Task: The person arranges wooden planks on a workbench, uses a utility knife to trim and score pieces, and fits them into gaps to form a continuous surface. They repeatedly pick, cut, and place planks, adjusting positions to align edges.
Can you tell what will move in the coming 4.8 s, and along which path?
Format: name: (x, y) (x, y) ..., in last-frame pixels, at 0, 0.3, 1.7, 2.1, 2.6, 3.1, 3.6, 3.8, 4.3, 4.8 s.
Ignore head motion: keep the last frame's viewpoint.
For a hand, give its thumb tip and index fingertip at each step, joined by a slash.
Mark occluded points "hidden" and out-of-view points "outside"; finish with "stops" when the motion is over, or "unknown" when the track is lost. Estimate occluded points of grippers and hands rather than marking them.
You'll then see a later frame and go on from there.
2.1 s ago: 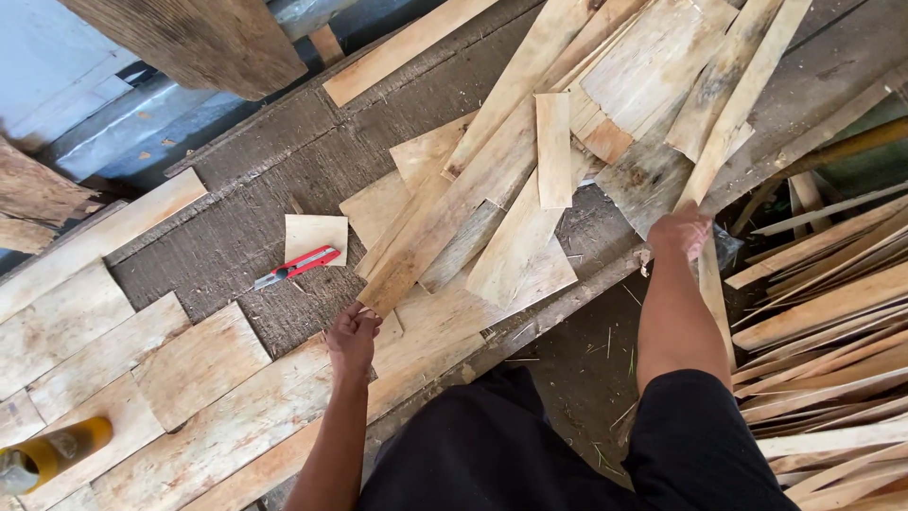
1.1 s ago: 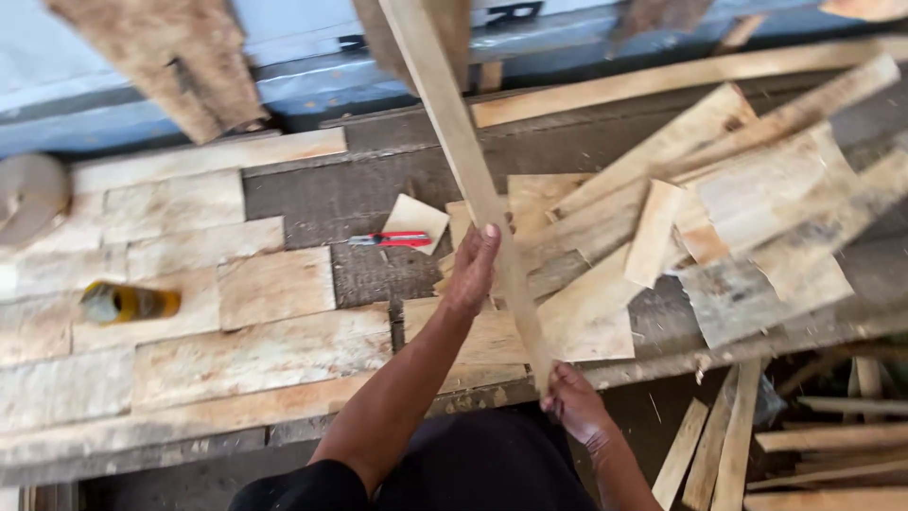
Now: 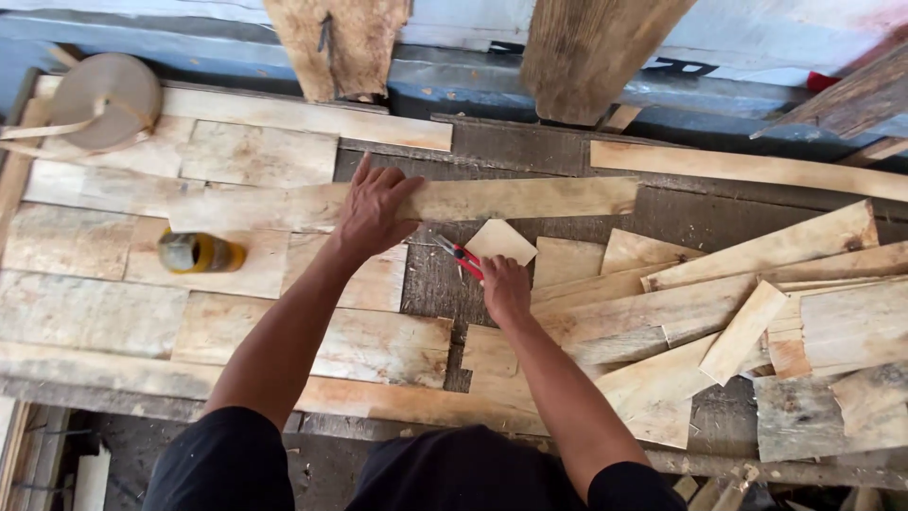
long pale veneer strip: (369, 203) (419, 157) (524, 205) (534, 220) (567, 253) (571, 254) (557, 231) (560, 233) (555, 231) (581, 235)
red utility knife: (465, 258) (465, 261) (743, 277) (783, 319) (646, 276) (636, 286) (651, 283) (656, 283) (675, 268) (620, 242)
left hand: (418, 226)/(421, 179) (427, 183)/(440, 144) (443, 181)/(447, 169) (481, 210)/(496, 191) (545, 250)/(554, 236) (539, 245)/(558, 230) (420, 187)/(387, 164) (423, 190)/(395, 166) (424, 197)/(421, 190) (436, 203)/(439, 198)
right hand: (482, 282)/(484, 262) (480, 281)/(487, 269) (713, 261)/(719, 263) (765, 299)/(767, 296) (633, 275)/(635, 260) (627, 291)/(629, 288) (636, 276)/(647, 270) (640, 273)/(650, 271) (661, 273)/(666, 277) (601, 263)/(620, 238)

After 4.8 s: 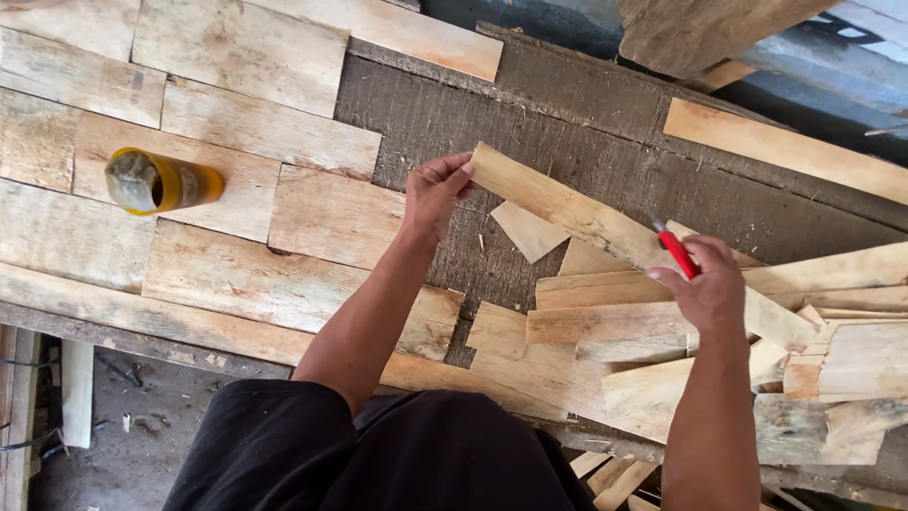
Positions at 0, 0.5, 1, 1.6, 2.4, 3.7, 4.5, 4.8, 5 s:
long pale veneer strip: (638, 246) (658, 220) (682, 159) (626, 146) (467, 87) (467, 72) stops
red utility knife: (677, 251) (648, 216) (648, 156) (593, 145) (661, 208) (617, 167) (607, 188) (624, 178) (620, 157)
left hand: (469, 164)/(474, 156) (460, 156)/(463, 138) (461, 119)/(459, 95) (527, 162)/(551, 117) (385, 88)/(405, 52) (585, 162)/(603, 145) (582, 157)/(603, 130) (588, 160)/(602, 137) (590, 159)/(603, 140)
right hand: (648, 274)/(678, 247) (632, 249)/(660, 207) (631, 188)/(660, 145) (581, 174)/(609, 135) (643, 215)/(663, 198) (607, 194)/(625, 157) (599, 217)/(614, 180) (618, 201)/(634, 169) (613, 179)/(633, 145)

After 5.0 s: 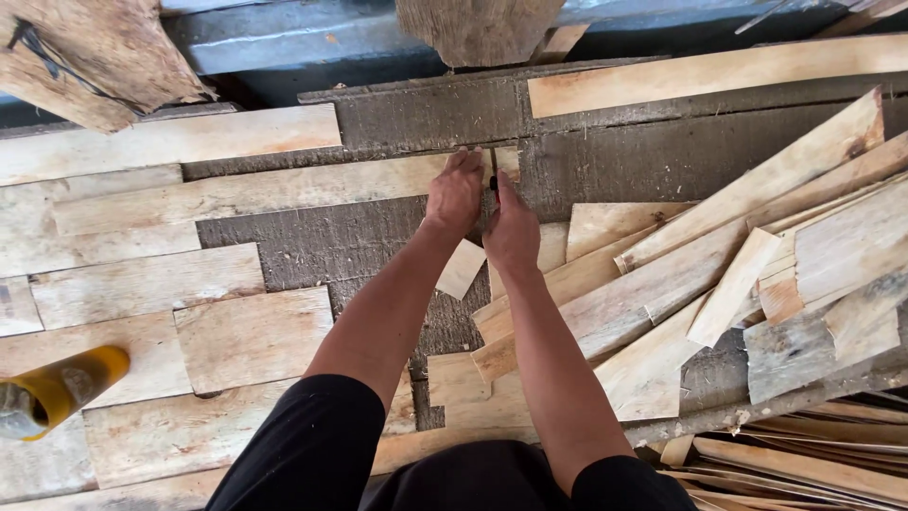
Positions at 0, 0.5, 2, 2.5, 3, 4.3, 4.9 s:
long pale veneer strip: (287, 187) (287, 187) (287, 187) (287, 187) (287, 187) (287, 187) (341, 189)
red utility knife: (495, 183) (493, 181) (495, 189) (495, 186) (497, 211) (537, 291) (537, 291)
small veneer offcut: hidden hidden hidden hidden hidden (523, 210) (496, 275)
left hand: (476, 184)/(480, 160) (464, 194)/(478, 166) (472, 190)/(480, 164) (473, 197)/(478, 156) (474, 186)/(479, 161) (505, 212)/(494, 161) (458, 202)/(442, 148)
right hand: (500, 207)/(502, 167) (495, 209)/(500, 167) (499, 213)/(501, 174) (500, 220)/(499, 169) (507, 242)/(501, 194) (523, 225)/(539, 185) (553, 158)/(554, 147)

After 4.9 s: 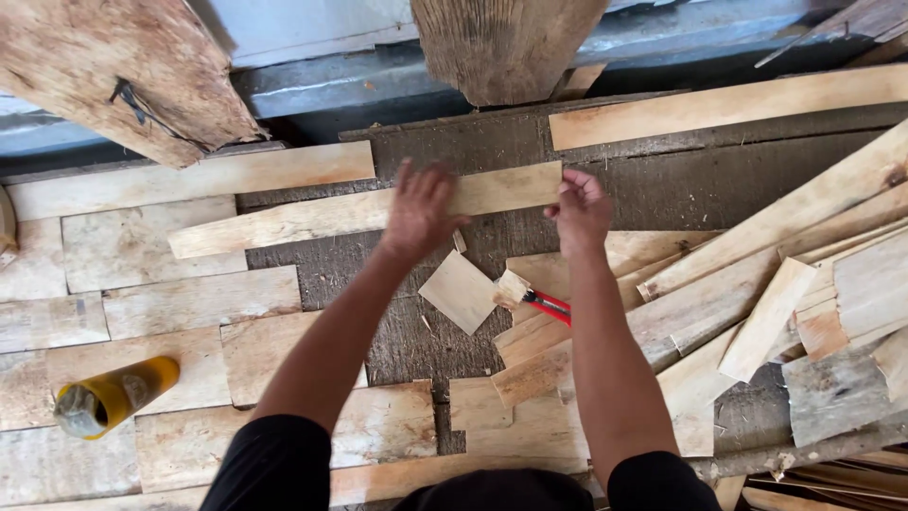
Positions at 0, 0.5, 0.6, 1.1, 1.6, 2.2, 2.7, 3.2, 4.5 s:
long pale veneer strip: (366, 212) (348, 177) (348, 176) (349, 173) (368, 172) (361, 168) stops
red utility knife: (546, 305) (546, 305) (546, 305) (546, 305) (546, 305) (540, 300) (484, 242) (357, 173) (355, 175)
left hand: (470, 221)/(454, 172) (375, 195)/(371, 157) (373, 190)/(372, 155) (375, 190)/(372, 153) (368, 190)/(366, 168) (367, 177)/(369, 159) (367, 181)/(365, 156) (361, 182)/(356, 160) (360, 180)/(355, 158)
right hand: (561, 181)/(561, 171) (542, 137)/(545, 123) (537, 145)/(543, 128) (524, 158)/(538, 128) (531, 157)/(542, 127) (538, 311)/(560, 282) (495, 257)/(501, 250) (379, 196)/(380, 159) (377, 201)/(382, 162)

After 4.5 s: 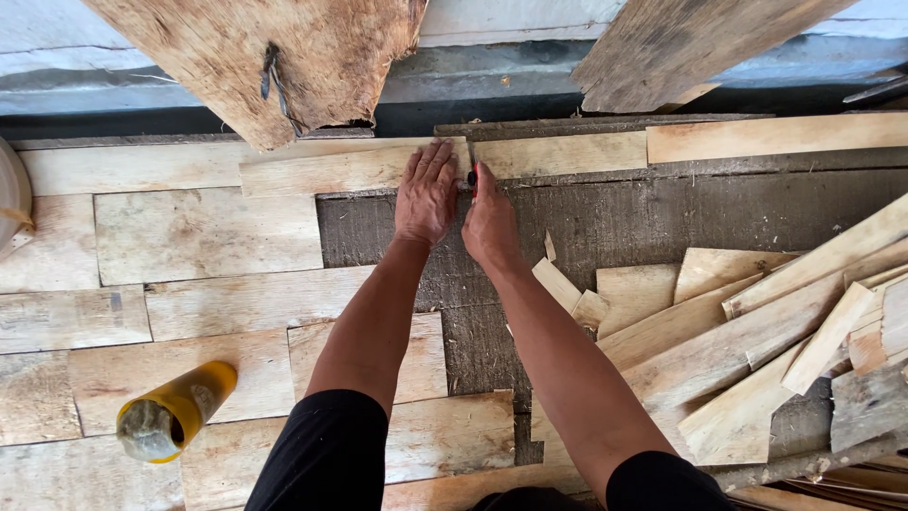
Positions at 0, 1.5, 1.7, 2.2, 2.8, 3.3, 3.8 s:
right hand: (473, 204)/(484, 162) (482, 226)/(484, 175) (480, 226)/(483, 177) (481, 236)/(482, 187) (479, 209)/(486, 165) (476, 208)/(488, 164) (483, 200)/(484, 158)

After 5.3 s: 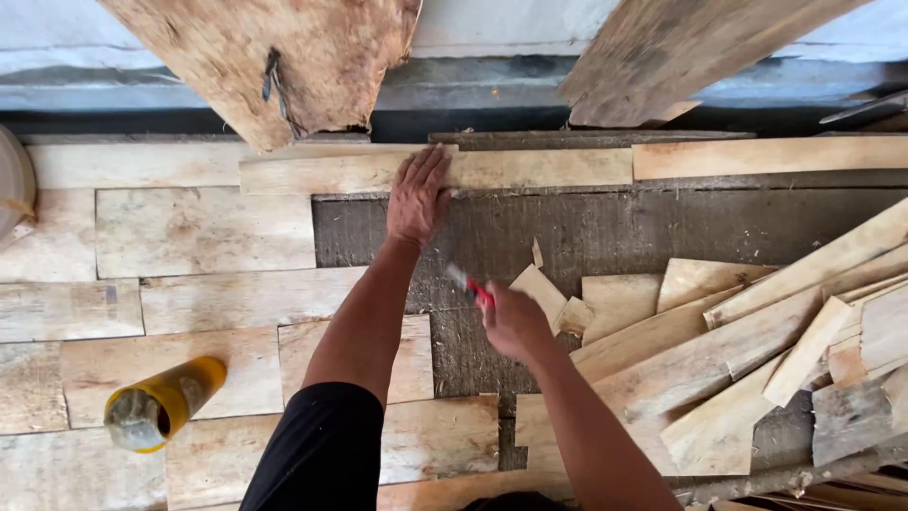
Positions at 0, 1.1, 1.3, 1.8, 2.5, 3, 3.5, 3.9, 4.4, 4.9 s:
long pale veneer strip: (440, 170) (541, 254) (668, 257) (635, 243) (551, 153) (525, 161) (521, 156) stops
red utility knife: (478, 292) (510, 350) stops
tapered pale veneer piece: hidden hidden (396, 256) (415, 279) stops
left hand: (451, 189)/(446, 156) (546, 294)/(558, 250) (527, 282)/(530, 249) (524, 235)/(519, 214) (444, 183)/(446, 158) (456, 177)/(451, 147) (460, 173)/(454, 146) (459, 171)/(451, 148) (456, 168)/(450, 144) (449, 175)/(449, 145)
right hand: (487, 303)/(490, 294) (640, 242)/(618, 231) (608, 248)/(592, 232) (613, 229)/(586, 216) (528, 160)/(522, 166) (527, 179)/(525, 196) (616, 175)/(626, 145) (613, 175)/(683, 152) (610, 172)/(676, 152) (608, 175)/(622, 139)

